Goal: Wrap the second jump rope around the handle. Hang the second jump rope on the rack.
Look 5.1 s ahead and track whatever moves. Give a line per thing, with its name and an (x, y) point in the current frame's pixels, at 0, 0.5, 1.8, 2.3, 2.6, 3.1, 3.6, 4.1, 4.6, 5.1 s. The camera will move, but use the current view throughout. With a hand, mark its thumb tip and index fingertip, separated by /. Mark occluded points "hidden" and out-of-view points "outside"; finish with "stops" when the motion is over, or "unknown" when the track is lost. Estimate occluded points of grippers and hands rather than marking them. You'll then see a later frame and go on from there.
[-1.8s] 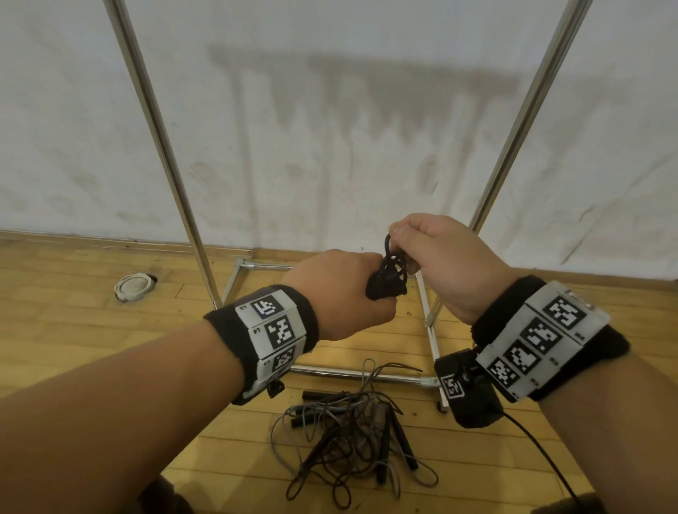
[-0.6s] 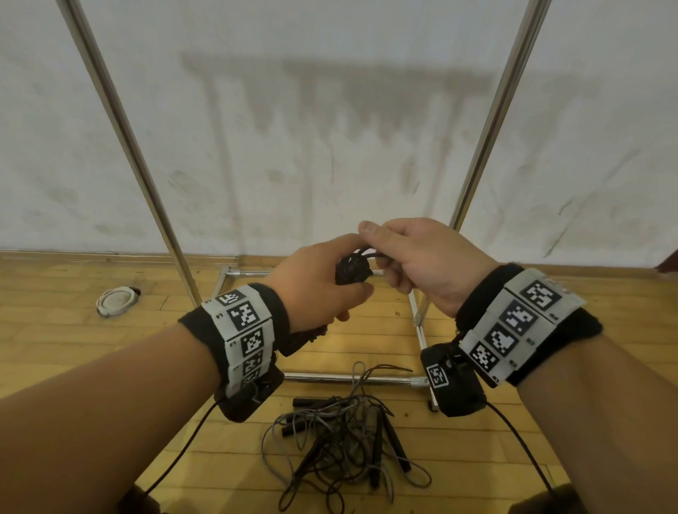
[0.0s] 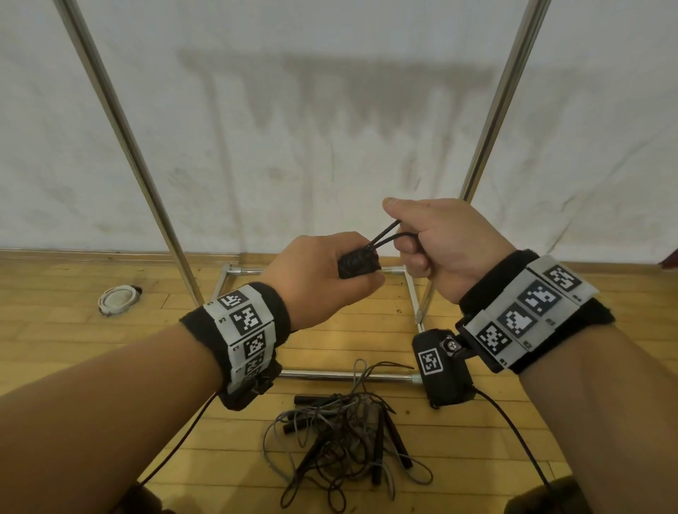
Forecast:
black jump rope: (357, 264) (363, 319) (354, 296) (380, 275) (355, 281) (320, 204) (394, 11) outside outside outside
left hand: (380, 274)/(372, 268) (378, 284)/(393, 275) (362, 242)/(371, 285) (388, 262)/(376, 276) (371, 234)/(372, 235) (378, 181)/(352, 158) outside outside outside outside
right hand: (384, 200)/(405, 221) (374, 213)/(388, 234) (379, 217)/(392, 236) (390, 209)/(406, 228) (386, 188)/(380, 197) (383, 86)/(383, 113) outside outside outside outside

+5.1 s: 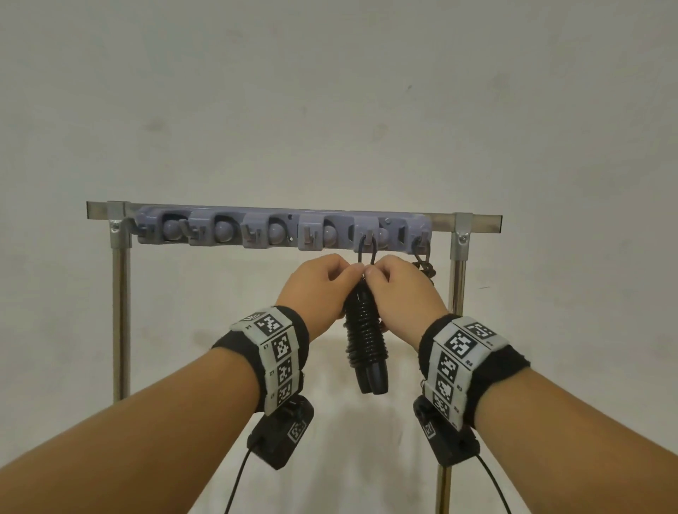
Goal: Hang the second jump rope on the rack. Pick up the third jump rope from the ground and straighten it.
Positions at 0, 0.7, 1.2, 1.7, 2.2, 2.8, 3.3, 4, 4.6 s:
left hand: (360, 262)/(357, 284) outside outside outside outside outside outside outside outside
right hand: (368, 265)/(365, 279) outside outside outside outside outside outside outside outside

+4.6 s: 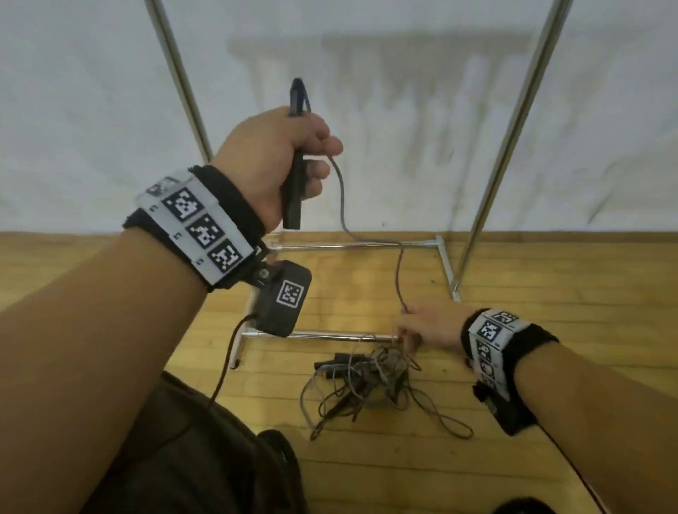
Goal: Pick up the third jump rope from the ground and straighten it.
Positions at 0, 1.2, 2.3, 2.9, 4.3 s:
gray jump rope with black handles: (296, 164) (291, 146) (361, 206) (293, 165) (309, 179)
left hand: (315, 151)/(322, 137) (305, 118)/(303, 127) (399, 182)/(401, 195) (315, 128)/(310, 139) (337, 139)/(338, 152)
right hand: (398, 321)/(399, 337) (382, 226)/(388, 245) (405, 191)/(402, 210) (405, 236)/(404, 247) (393, 209)/(393, 227)

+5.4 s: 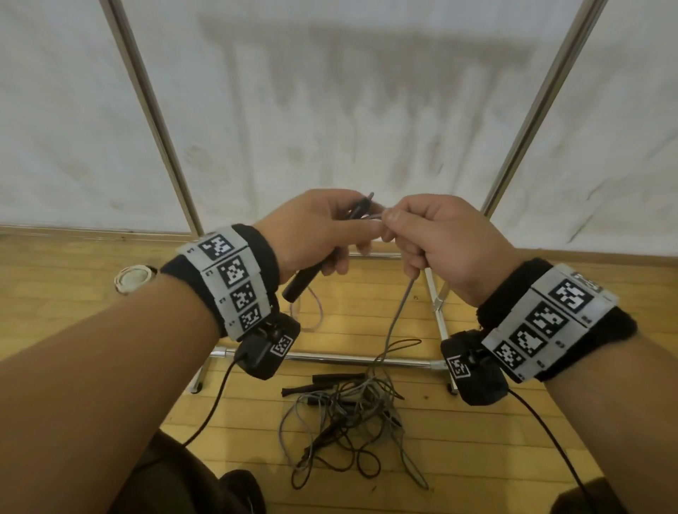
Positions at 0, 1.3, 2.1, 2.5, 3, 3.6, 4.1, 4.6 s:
gray jump rope with black handles: (328, 250) (315, 238) (220, 219) (323, 273) (300, 209) (224, 227) (313, 250) (222, 179)
left hand: (381, 225)/(387, 219) (365, 209)/(362, 226) (245, 180)/(253, 180) (380, 261)/(379, 262) (342, 170)/(334, 182) (259, 182)/(260, 183) (369, 229)/(358, 246) (225, 114)/(226, 127)
right hand: (389, 213)/(384, 241) (389, 231)/(387, 253) (420, 355)/(415, 357) (381, 264)/(383, 282) (389, 237)/(388, 256) (407, 347)/(418, 363) (381, 231)/(389, 264) (394, 307)/(406, 332)

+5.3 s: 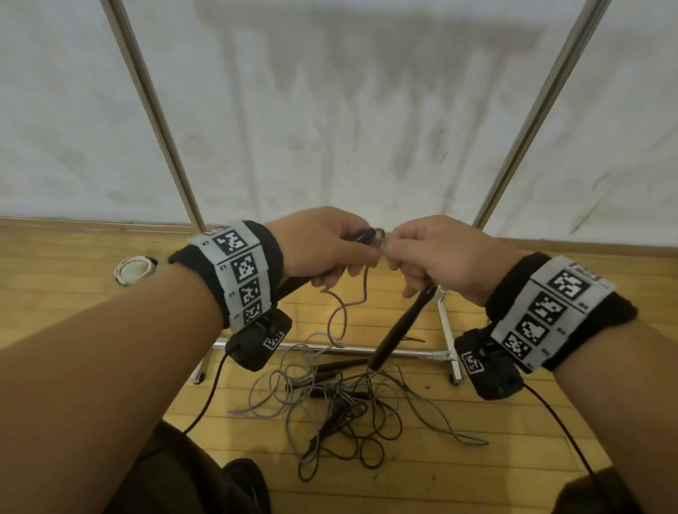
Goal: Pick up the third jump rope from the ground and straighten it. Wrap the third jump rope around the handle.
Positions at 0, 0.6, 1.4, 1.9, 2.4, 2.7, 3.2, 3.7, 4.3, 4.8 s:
gray jump rope with black handles: (355, 249) (342, 277) (353, 184) (231, 157) (350, 249) (362, 260) (368, 212) (396, 196) (378, 261) (378, 275)
left hand: (374, 254)/(366, 262) (359, 211)/(347, 208) (357, 194)/(373, 193) (211, 112)/(214, 94) (383, 216)/(391, 206) (393, 237)/(412, 234) (359, 175)/(366, 155) (375, 172)/(356, 174) (381, 293)/(378, 259) (365, 294)/(365, 283)
right hand: (386, 245)/(389, 267) (393, 255)/(392, 262) (380, 237)/(370, 237) (466, 196)/(481, 225) (399, 254)/(388, 225) (397, 255)/(381, 244) (380, 215)/(368, 242) (428, 182)/(418, 214) (382, 238)/(395, 264) (421, 241)/(423, 247)

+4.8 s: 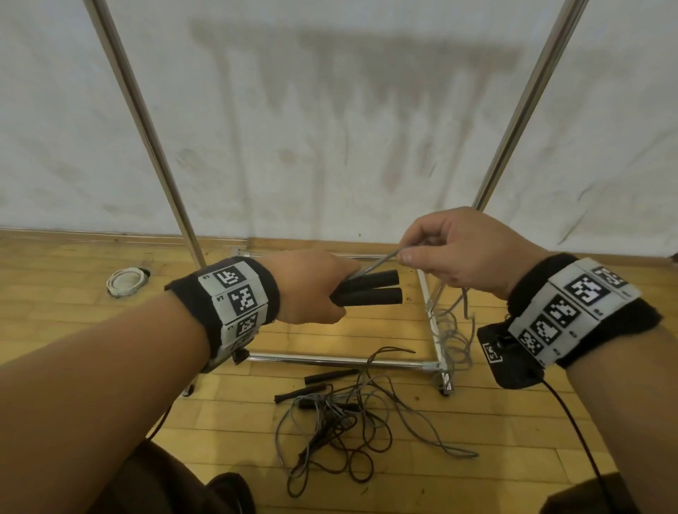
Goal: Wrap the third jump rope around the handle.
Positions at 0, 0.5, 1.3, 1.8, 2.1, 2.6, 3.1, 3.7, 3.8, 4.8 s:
gray jump rope with black handles: (358, 287) (363, 253) (348, 245) (361, 281) (383, 293) (384, 301) (388, 295) (353, 217) (332, 223) (394, 304)
left hand: (347, 306)/(346, 295) (392, 274)/(350, 273) (368, 257)/(328, 257) (372, 297)/(344, 282) (399, 320)/(366, 295) (398, 329)/(366, 296) (408, 314)/(361, 291) (352, 228)/(332, 229) (321, 230)/(307, 228) (369, 303)/(368, 287)
right hand: (398, 254)/(400, 260) (392, 246)/(392, 266) (376, 280)/(376, 293) (393, 258)/(388, 268) (404, 257)/(403, 271) (399, 252)/(394, 251) (398, 242)/(402, 239) (380, 256)/(373, 293) (358, 282)/(359, 310) (397, 268)/(399, 283)

